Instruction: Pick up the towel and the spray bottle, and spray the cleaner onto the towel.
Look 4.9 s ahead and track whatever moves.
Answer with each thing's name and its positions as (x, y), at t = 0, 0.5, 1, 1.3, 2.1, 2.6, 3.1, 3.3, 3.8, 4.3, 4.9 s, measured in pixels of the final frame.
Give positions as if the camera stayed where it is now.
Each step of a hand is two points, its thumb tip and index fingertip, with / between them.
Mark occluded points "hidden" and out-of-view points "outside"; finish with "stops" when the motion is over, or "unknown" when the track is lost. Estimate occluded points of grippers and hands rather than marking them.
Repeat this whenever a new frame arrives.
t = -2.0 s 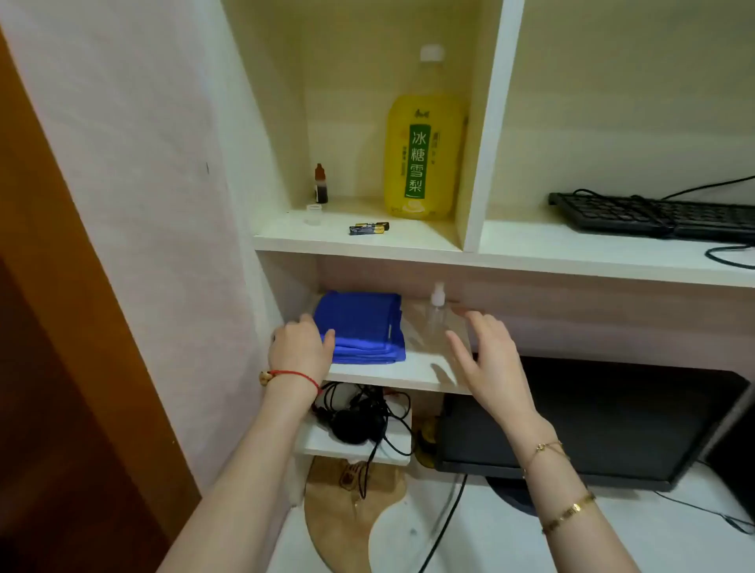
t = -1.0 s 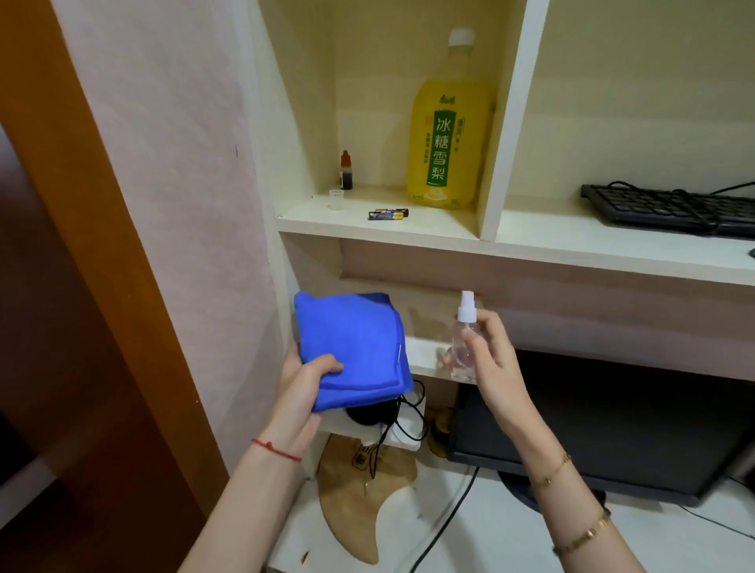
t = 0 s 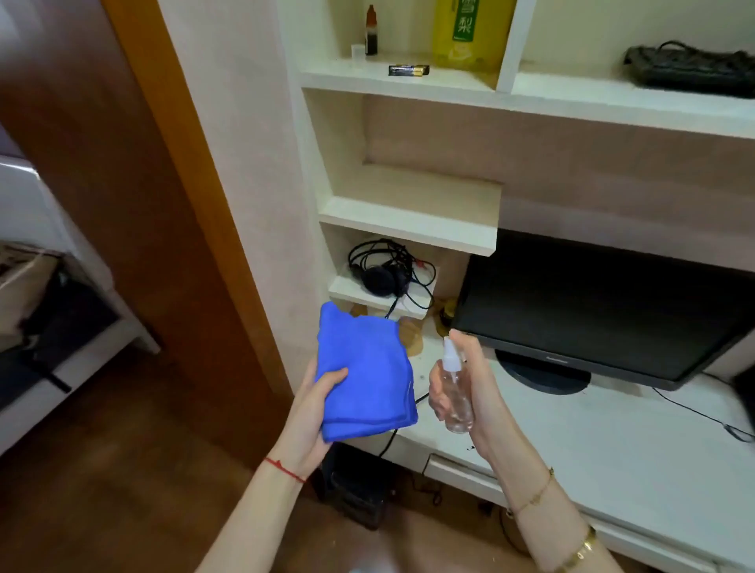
blue folded towel: (366, 372) (361, 376) (351, 375) (348, 372) (353, 362) (347, 357) (347, 355) (349, 354) (356, 341) (365, 294) (377, 289)
small clear spray bottle: (455, 388) (435, 390) (451, 372) (447, 376) (436, 346) (419, 386) (442, 345) (425, 347) (459, 318) (460, 183) (455, 179)
left hand: (350, 366)/(342, 335) (347, 376)/(339, 341) (334, 370)/(326, 342) (336, 366)/(327, 341) (338, 357)/(333, 331) (329, 350)/(326, 328) (331, 349)/(329, 324) (333, 348)/(329, 323) (334, 331)/(335, 312) (340, 285)/(349, 272) (351, 278)/(357, 266)
right hand: (445, 335)/(445, 399) (423, 346)/(432, 397) (430, 333)/(445, 374) (427, 343)/(438, 378) (413, 312)/(426, 351) (391, 353)/(414, 393) (422, 310)/(435, 348) (398, 313)/(415, 354) (444, 312)/(448, 317) (451, 181)/(463, 174) (467, 202)/(481, 199)

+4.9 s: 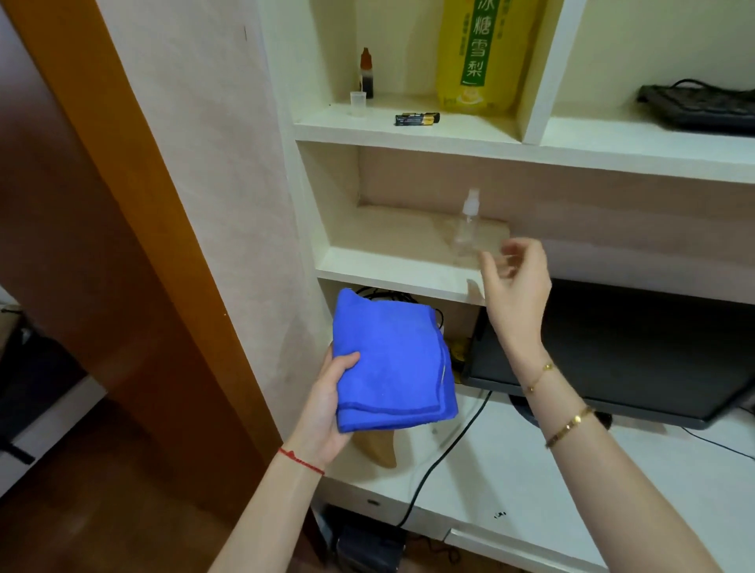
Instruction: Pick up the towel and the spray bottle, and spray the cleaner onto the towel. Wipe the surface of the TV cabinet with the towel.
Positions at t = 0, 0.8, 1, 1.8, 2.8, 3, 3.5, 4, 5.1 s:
blue folded towel: (393, 360) (486, 455) (548, 476) (571, 515) (552, 499) (562, 520) (559, 501) (579, 505) (560, 518)
left hand: (364, 354)/(366, 332) (455, 447)/(451, 421) (453, 463)/(457, 440) (468, 515)/(456, 496) (455, 506)/(445, 471) (455, 507)/(444, 471) (456, 507)/(444, 471) (457, 506)/(444, 471) (442, 498)/(436, 454)
right hand: (486, 256)/(500, 252) (516, 460)/(513, 447) (564, 473)/(571, 468) (589, 565)/(580, 532) (524, 509)/(519, 474) (539, 533)/(526, 496) (541, 500)/(530, 471) (554, 503)/(550, 471) (537, 504)/(539, 478)

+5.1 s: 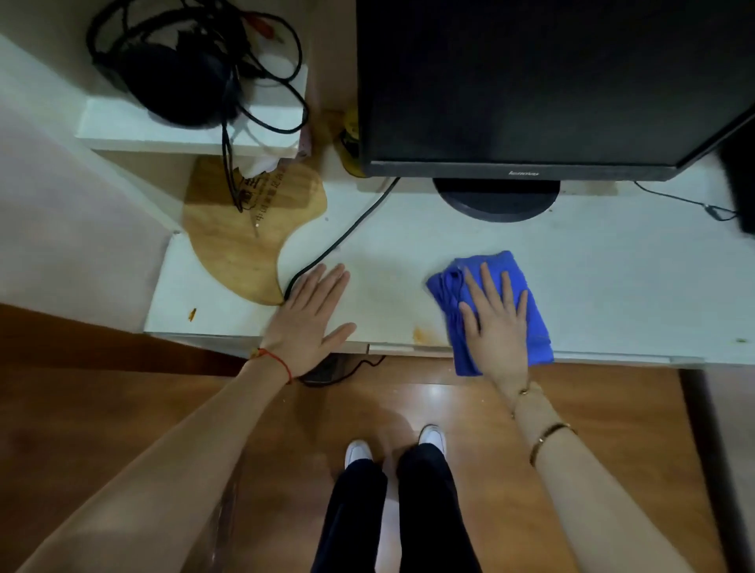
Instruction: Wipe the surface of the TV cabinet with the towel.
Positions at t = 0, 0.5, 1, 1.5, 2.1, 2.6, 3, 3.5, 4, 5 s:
blue folded towel: (491, 312) (494, 319) (480, 311) (428, 319) (438, 327) (441, 331) (429, 307) (427, 310) (461, 300) (594, 300)
left hand: (352, 321)/(342, 272) (351, 321)/(340, 272) (350, 321)/(340, 274) (350, 321)/(340, 274) (351, 321)/(340, 273) (352, 321)/(341, 272) (352, 321)/(341, 272) (351, 321)/(340, 274) (355, 318)/(341, 271) (526, 299)/(507, 262)
right hand: (466, 304)/(471, 274) (466, 309)/(485, 278) (449, 299)/(471, 269) (392, 319)/(409, 280) (408, 331)/(417, 291) (411, 337)/(418, 297) (397, 310)/(406, 273) (394, 312)/(405, 276) (427, 296)/(443, 264) (563, 303)/(565, 267)

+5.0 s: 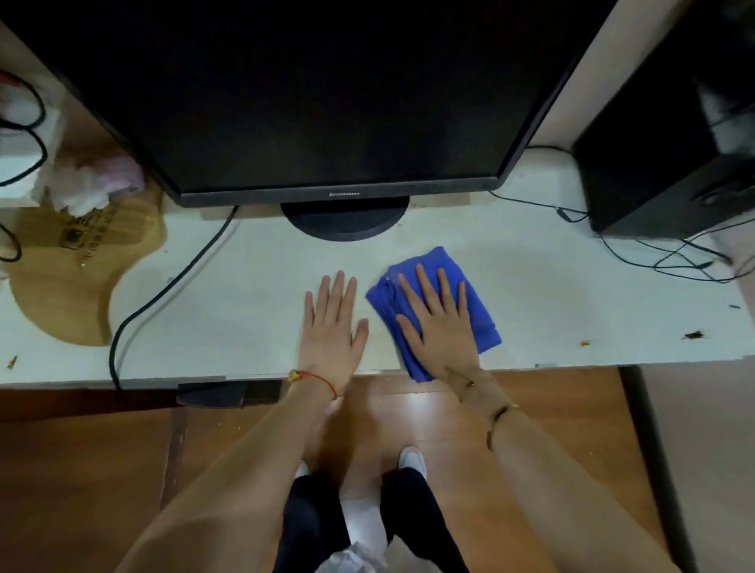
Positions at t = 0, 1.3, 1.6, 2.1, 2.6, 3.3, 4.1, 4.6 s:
blue folded towel: (434, 312) (489, 315) (475, 277) (535, 288) (605, 326) (543, 318) (602, 341) (585, 329)
left hand: (361, 317)/(349, 279) (363, 319)/(351, 280) (364, 319)/(351, 280) (364, 318)/(350, 281) (425, 317)/(423, 280) stops
right hand: (402, 317)/(407, 280) (458, 323)/(462, 283) (440, 275)/(455, 243) (504, 276)/(523, 249) (574, 319)/(590, 287) (512, 314)/(524, 281) (576, 329)/(585, 301) (559, 318)/(567, 290)

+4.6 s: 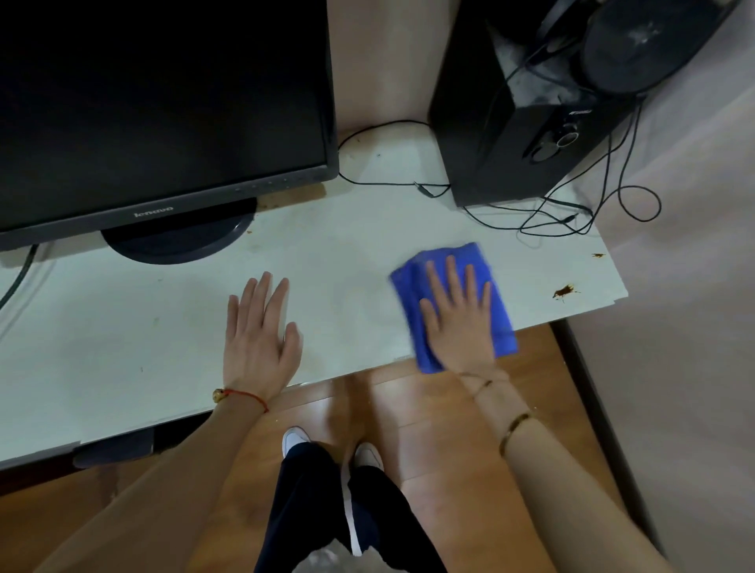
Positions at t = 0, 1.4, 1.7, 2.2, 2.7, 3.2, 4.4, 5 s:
blue folded towel: (454, 306) (459, 310) (441, 306) (447, 309) (430, 307) (504, 338) (601, 309) (606, 265)
left hand: (288, 325)/(281, 283) (289, 324)/(278, 280) (288, 324)/(278, 281) (288, 323)/(278, 280) (289, 325)/(279, 282) (409, 298)/(413, 259) (486, 289)/(476, 253) (485, 288)/(476, 253)
right hand: (425, 300)/(435, 268) (431, 306)/(436, 271) (414, 308)/(416, 270) (419, 312)/(423, 273) (402, 308)/(400, 280) (480, 330)/(481, 306) (583, 312)/(567, 292) (590, 255)/(587, 234)

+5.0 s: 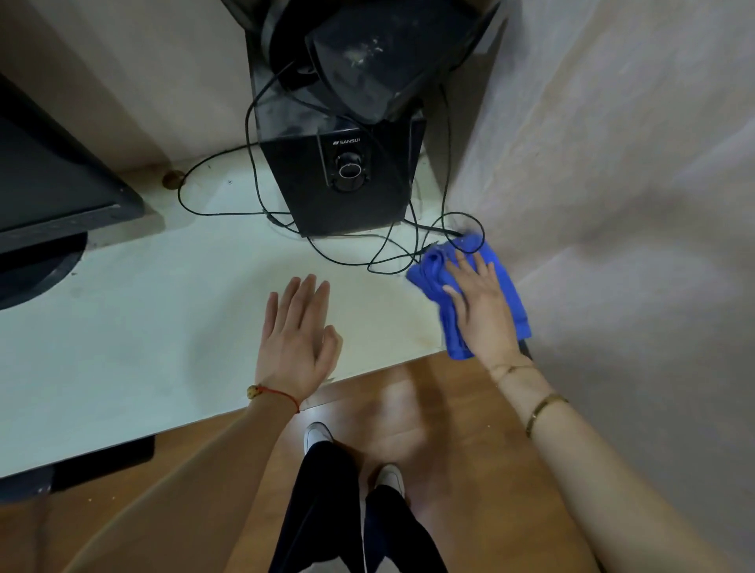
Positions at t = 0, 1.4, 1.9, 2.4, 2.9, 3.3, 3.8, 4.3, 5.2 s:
blue folded towel: (472, 294) (441, 320) (475, 320) (479, 336) (450, 334) (447, 341) (477, 333) (466, 329) (466, 316)
right hand: (452, 283)/(454, 259) (392, 322)/(400, 287) (441, 307)/(441, 285) (445, 325)/(443, 299) (411, 328)/(406, 303) (408, 336)/(402, 310) (439, 318)/(439, 293) (429, 317)/(426, 291) (446, 282)/(471, 277)

